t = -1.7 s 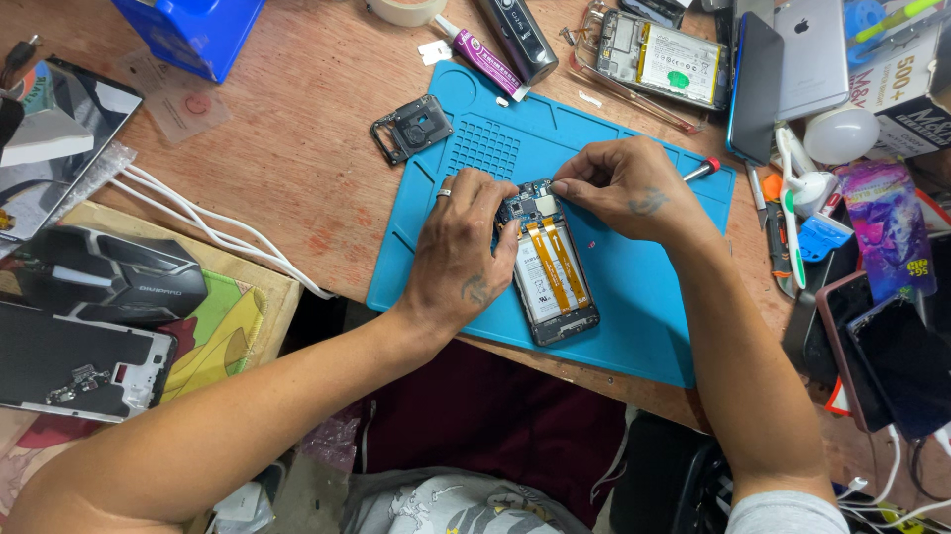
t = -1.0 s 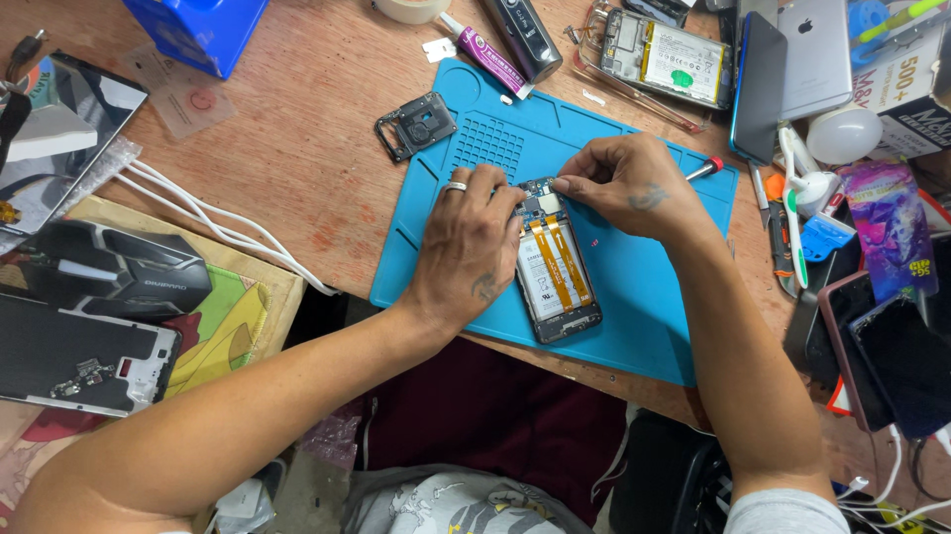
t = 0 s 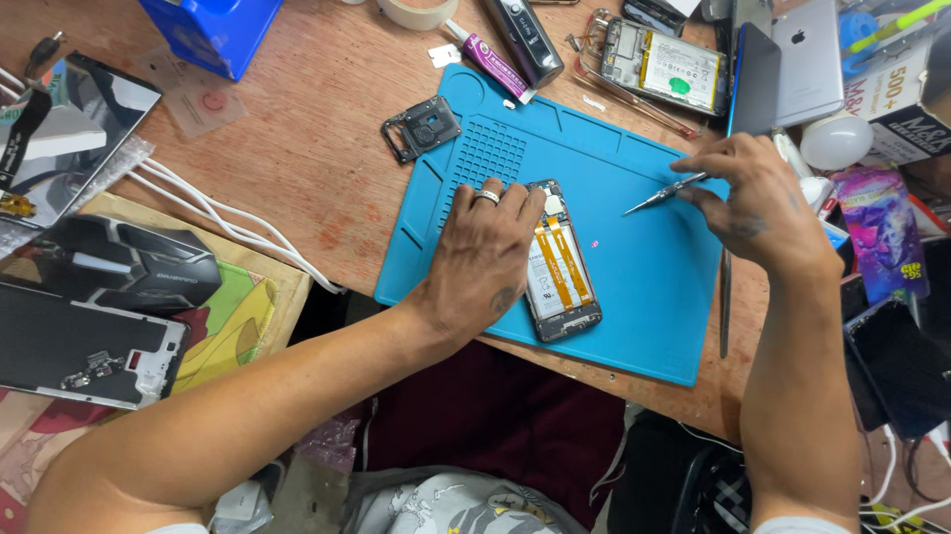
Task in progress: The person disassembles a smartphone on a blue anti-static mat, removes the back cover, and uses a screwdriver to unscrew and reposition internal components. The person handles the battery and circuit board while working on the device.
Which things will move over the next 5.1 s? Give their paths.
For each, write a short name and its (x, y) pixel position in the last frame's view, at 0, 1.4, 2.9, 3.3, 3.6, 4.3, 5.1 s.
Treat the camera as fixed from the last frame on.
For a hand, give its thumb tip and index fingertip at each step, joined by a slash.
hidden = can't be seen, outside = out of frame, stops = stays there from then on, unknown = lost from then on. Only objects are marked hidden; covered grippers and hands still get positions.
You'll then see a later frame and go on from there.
red-capped precision screwdriver: (673, 188) (641, 225) (599, 202) (602, 203) (604, 206) (604, 207) (648, 178)
left hand: (520, 235)/(531, 204) (508, 257)/(532, 211) (511, 257)/(534, 209) (510, 258)/(535, 209) (512, 259)/(536, 209) (510, 261)/(533, 209) (403, 85)/(406, 70)
right hand: (681, 195)/(673, 168) (625, 220)/(630, 217) (572, 175)/(595, 159) (581, 180)/(602, 171) (586, 184)/(603, 171) (577, 188)/(600, 166) (648, 187)/(659, 174)

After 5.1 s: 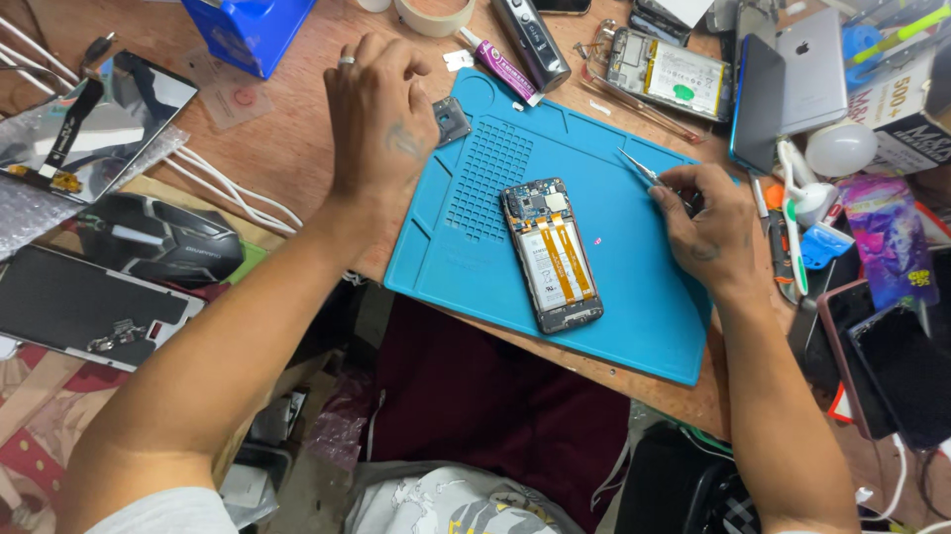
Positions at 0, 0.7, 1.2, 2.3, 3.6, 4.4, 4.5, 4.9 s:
red-capped precision screwdriver: (655, 179) (658, 182) (664, 181) (668, 183) (620, 216) stops
black plastic motherboard cover: (446, 122) (443, 117) (551, 183) (555, 196) (547, 202) stops
left hand: (422, 88)/(425, 74) (459, 141)/(439, 106) (560, 212)/(546, 166) (566, 224)/(550, 177) (538, 201)/(551, 180) (543, 214)/(549, 184) stops
right hand: (656, 189)/(667, 177) (654, 190)/(665, 180) (659, 188)/(671, 178) (660, 187)/(672, 174) (609, 235)/(606, 213) stops

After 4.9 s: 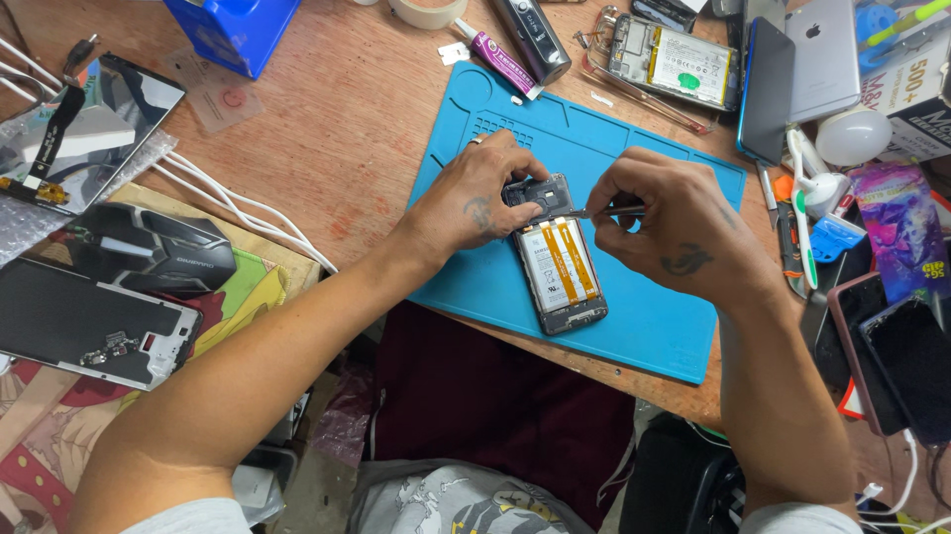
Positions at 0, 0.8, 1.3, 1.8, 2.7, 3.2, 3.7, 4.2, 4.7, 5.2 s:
red-capped precision screwdriver: (609, 212) (602, 197) (596, 206) (597, 200) (573, 216) (570, 214) (572, 214) (579, 209) (587, 208) (575, 210)
left hand: (537, 213)/(540, 177) (534, 211)/(539, 177) (533, 213)/(536, 180) (532, 202)/(539, 178) (520, 223)/(538, 178) (518, 223)/(539, 177) (518, 228)/(543, 178) stops
right hand: (602, 227)/(599, 205) (565, 187)/(592, 164) (565, 201)/(589, 182) (572, 196)/(594, 182) (536, 217)/(567, 201) (533, 217)/(565, 201) (535, 216)/(569, 202) (541, 212)/(574, 198) (546, 210)/(580, 197) (534, 214)/(569, 199)

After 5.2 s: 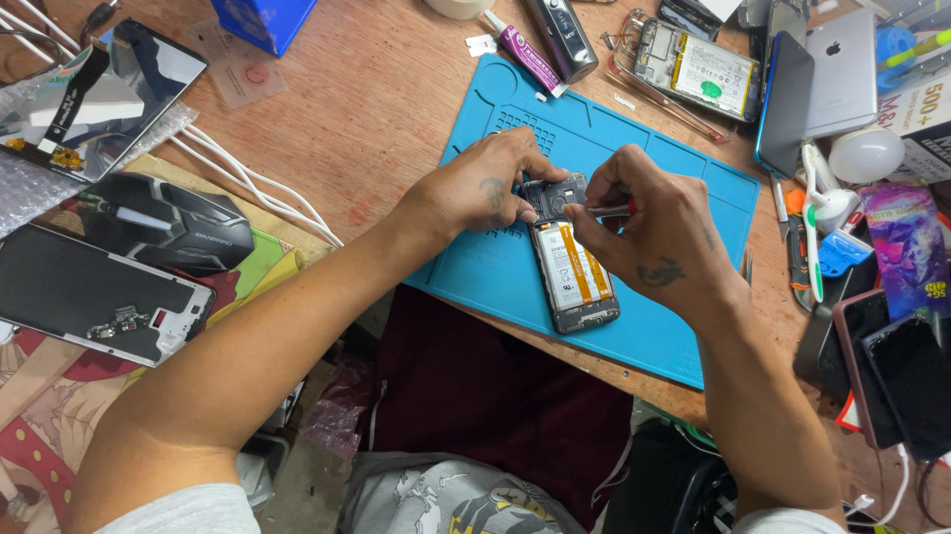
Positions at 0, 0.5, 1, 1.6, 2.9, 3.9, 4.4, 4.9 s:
red-capped precision screwdriver: (606, 211) (604, 213) (603, 211) hidden hidden (594, 183) (589, 179) (579, 184)
left hand: (532, 228)/(566, 175) (535, 228)/(565, 177) (535, 225)/(565, 177) (535, 199)/(566, 173) (535, 192)/(528, 182) (524, 185)/(524, 179) stops
right hand: (564, 212)/(601, 199) (565, 213)/(601, 200) (563, 214)/(598, 201) (557, 198)/(585, 173) (557, 217)/(576, 190) (558, 182)/(585, 171) (555, 181)/(581, 171) (559, 192)/(568, 171)

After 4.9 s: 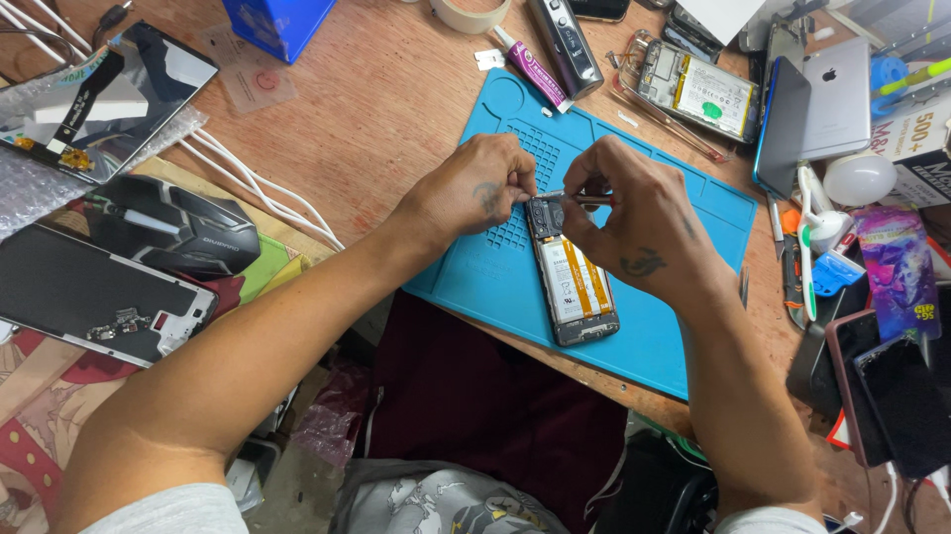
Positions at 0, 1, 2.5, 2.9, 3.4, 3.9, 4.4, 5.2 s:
red-capped precision screwdriver: (585, 199) (585, 183) (625, 186) (613, 189) (609, 193) (611, 175) (603, 168) (606, 177)
left hand: (528, 198)/(528, 194) (516, 189)/(526, 193) (519, 191)/(556, 194) stops
right hand: (565, 206)/(576, 186) (565, 172)/(585, 156) (613, 192)/(627, 170) (596, 198)/(607, 177) (597, 209)/(600, 189) (573, 170)/(604, 151) (576, 165)/(587, 146) (574, 166)/(590, 160)

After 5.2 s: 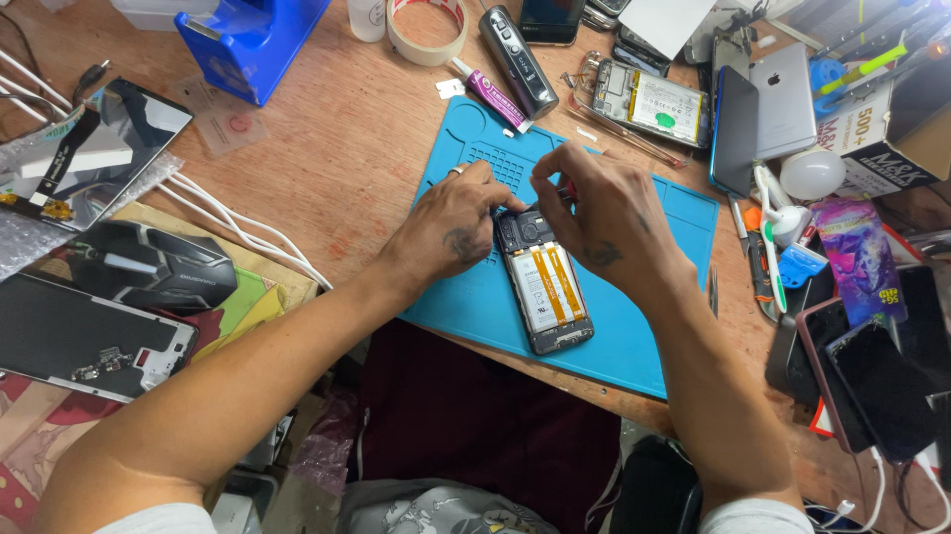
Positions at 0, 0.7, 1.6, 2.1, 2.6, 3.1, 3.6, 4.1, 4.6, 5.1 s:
red-capped precision screwdriver: (560, 190) (607, 181) (590, 195) (574, 183) (578, 184) (577, 181) (573, 185) (576, 189) (573, 183) (604, 166)
left hand: (483, 209)/(518, 207) (490, 211)/(518, 209) (508, 219)/(532, 205) stops
right hand: (529, 183)/(544, 175) (574, 188)/(611, 141) (570, 192)/(608, 155) (549, 195)/(578, 141) (544, 187)/(574, 146) (562, 179)/(577, 128) (548, 194)/(575, 145) (548, 185)/(574, 143) (547, 196)/(571, 147) (574, 176)/(616, 117)

